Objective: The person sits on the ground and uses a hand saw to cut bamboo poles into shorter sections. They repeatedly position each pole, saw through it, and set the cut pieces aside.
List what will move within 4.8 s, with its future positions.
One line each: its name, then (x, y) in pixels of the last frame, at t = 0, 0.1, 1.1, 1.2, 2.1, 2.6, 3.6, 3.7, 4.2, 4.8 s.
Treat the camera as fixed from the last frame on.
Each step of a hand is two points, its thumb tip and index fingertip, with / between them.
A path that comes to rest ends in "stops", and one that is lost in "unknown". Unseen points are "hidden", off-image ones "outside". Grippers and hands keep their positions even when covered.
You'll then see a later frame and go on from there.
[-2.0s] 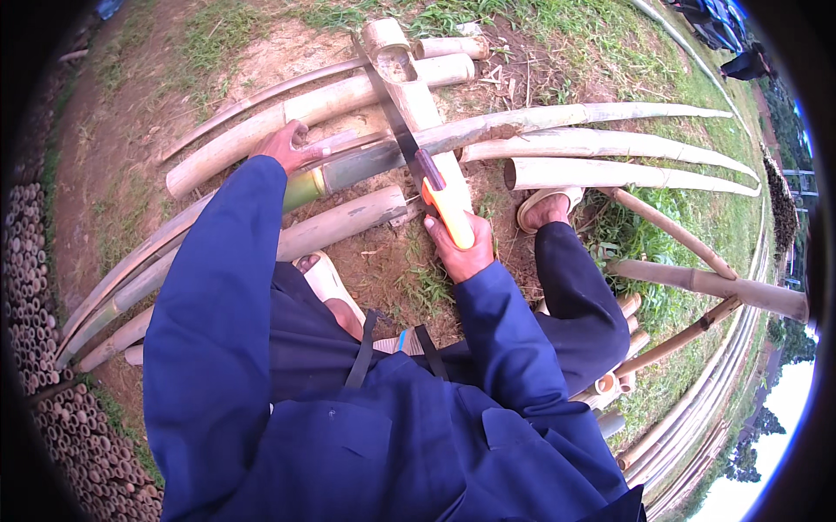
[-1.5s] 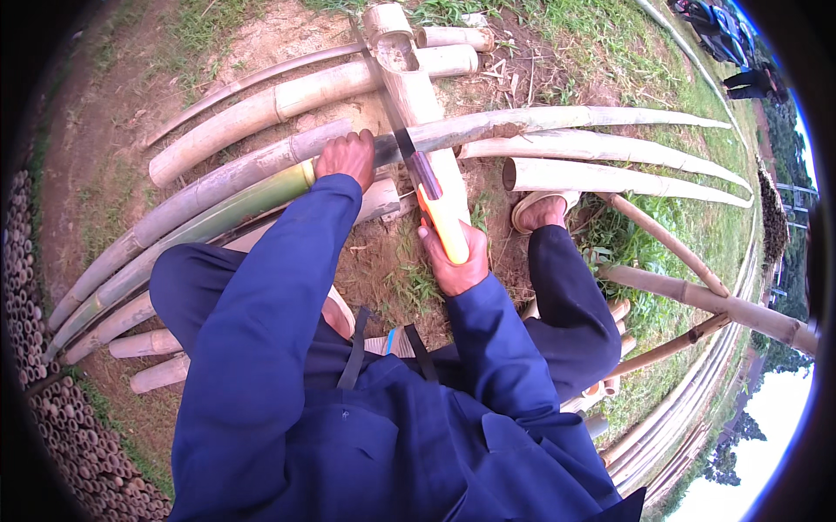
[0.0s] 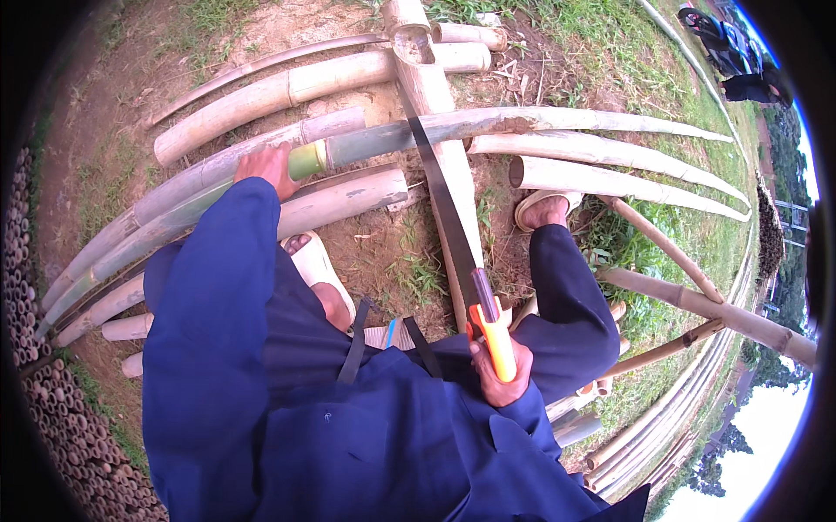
hand saw with orange-yellow handle: (475, 268) (475, 268) (482, 271) (469, 231) (441, 170) (437, 140) (420, 141) (429, 153) (420, 143) (468, 281)
long green bamboo pole: (366, 144) (367, 146) (368, 138) (368, 139) (364, 132) (363, 127) (344, 129) (350, 126) (341, 128) (356, 130)
left hand: (292, 181)/(284, 153) (294, 183)/(287, 154) (291, 176)/(283, 150) (291, 181)/(283, 156) (281, 170)/(277, 143) (286, 165)/(282, 138) (277, 168)/(270, 144) (287, 163)/(280, 141) (281, 168)/(271, 143) (284, 169)/(278, 142)
right hand: (469, 337)/(471, 319) (469, 334)/(471, 326) (479, 330)/(480, 327) (472, 299)/(472, 298) (439, 248)/(442, 250) (434, 214)/(438, 219) (416, 197)/(423, 198) (424, 210)/(432, 210) (417, 198)/(425, 198) (466, 351)/(471, 336)

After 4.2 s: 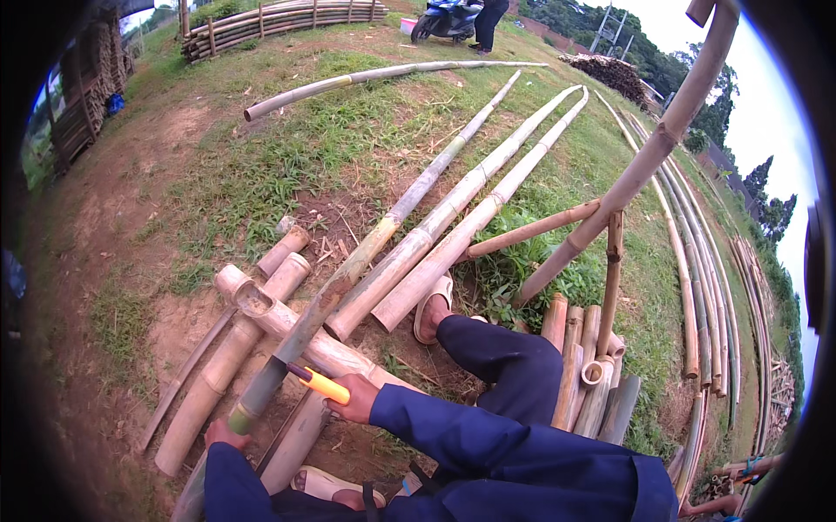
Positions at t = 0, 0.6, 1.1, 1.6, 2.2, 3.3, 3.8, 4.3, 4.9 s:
hand saw with orange-yellow handle: (297, 371) (393, 425) (368, 403) (333, 385) (352, 393) (323, 378) (302, 365) (303, 362) (332, 383)
long green bamboo pole: (260, 389) (268, 384) stops
right hand: (325, 403)/(331, 398) (433, 465)/(429, 454) (410, 447)/(404, 433) (370, 425)/(371, 417) (394, 436)/(393, 425) (363, 414)/(364, 409) (338, 401)/(340, 393) (334, 398)/(339, 391) (369, 420)/(368, 410)

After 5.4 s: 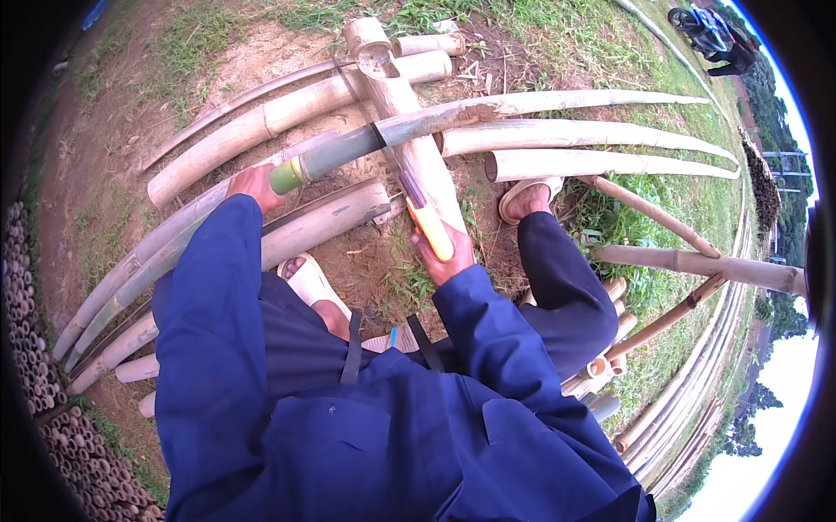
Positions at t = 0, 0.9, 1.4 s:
hand saw with orange-yellow handle: (406, 179) (473, 240) (615, 162)
long green bamboo pole: (340, 150) (340, 168) (339, 175)
left hand: (280, 199)/(275, 180) (287, 209)/(281, 187) (328, 197)/(320, 195)
right hand: (417, 241)/(421, 233) (477, 318)/(483, 300) (605, 239)/(613, 221)

